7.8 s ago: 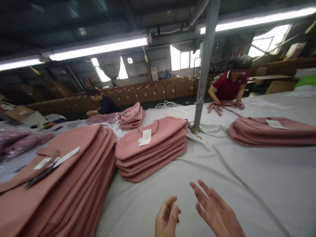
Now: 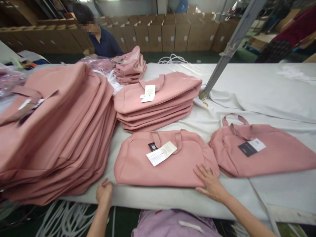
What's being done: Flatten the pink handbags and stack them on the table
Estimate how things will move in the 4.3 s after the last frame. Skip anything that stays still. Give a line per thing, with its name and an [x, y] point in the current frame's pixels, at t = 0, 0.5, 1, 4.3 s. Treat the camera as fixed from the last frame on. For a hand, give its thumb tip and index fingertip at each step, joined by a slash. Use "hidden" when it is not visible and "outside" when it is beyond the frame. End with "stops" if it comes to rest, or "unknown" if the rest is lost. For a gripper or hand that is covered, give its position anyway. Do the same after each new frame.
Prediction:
pink handbag with white and cream tags: [167, 159] [167, 160] [166, 158] [168, 182]
right hand: [198, 185]/[194, 170] [187, 166]/[187, 155] [187, 166]/[187, 156] [184, 145]/[185, 145]

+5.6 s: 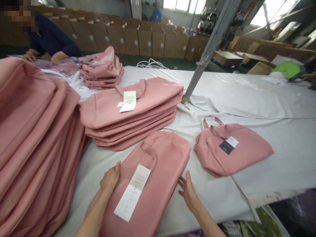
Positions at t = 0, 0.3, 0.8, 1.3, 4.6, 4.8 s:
pink handbag with white and cream tags: [143, 184] [150, 183] [161, 166] [162, 128] [150, 99] [150, 99]
pink handbag with black and white tags: [233, 149] [233, 149] [233, 149] [233, 149] [187, 187] [176, 190]
left hand: [120, 162]/[118, 171] [123, 163]/[123, 169] [129, 168]/[124, 170] [115, 93]/[101, 96] unknown
right hand: [186, 171]/[183, 169] [173, 175]/[182, 172] [176, 180]/[172, 169] unknown

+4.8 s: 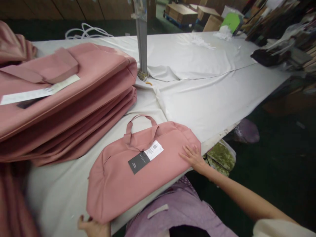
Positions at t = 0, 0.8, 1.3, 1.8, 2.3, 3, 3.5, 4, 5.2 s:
pink handbag with black and white tags: [143, 168] [150, 157] [157, 151] [157, 154] [151, 171] [147, 175] [146, 166] [148, 166] [151, 170]
right hand: [189, 161]/[180, 154] [179, 141]/[178, 132] [177, 142]/[177, 134] [182, 128]/[186, 125] [184, 139]/[190, 134] [150, 167]/[147, 158] [158, 143]/[153, 139] [144, 125]/[142, 121] [169, 134]/[173, 135]

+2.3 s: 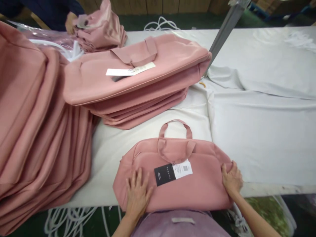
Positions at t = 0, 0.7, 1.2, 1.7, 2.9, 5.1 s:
left hand: [147, 184]/[146, 172] [150, 183]/[151, 173] [155, 142]/[154, 138] [175, 146]/[172, 140] [161, 148]/[158, 149] [172, 146]/[170, 150]
right hand: [225, 164]/[234, 162] [176, 172]/[176, 161] [197, 154]/[193, 147] [185, 126]/[184, 122] [208, 149]/[211, 151] [177, 140]/[182, 148]

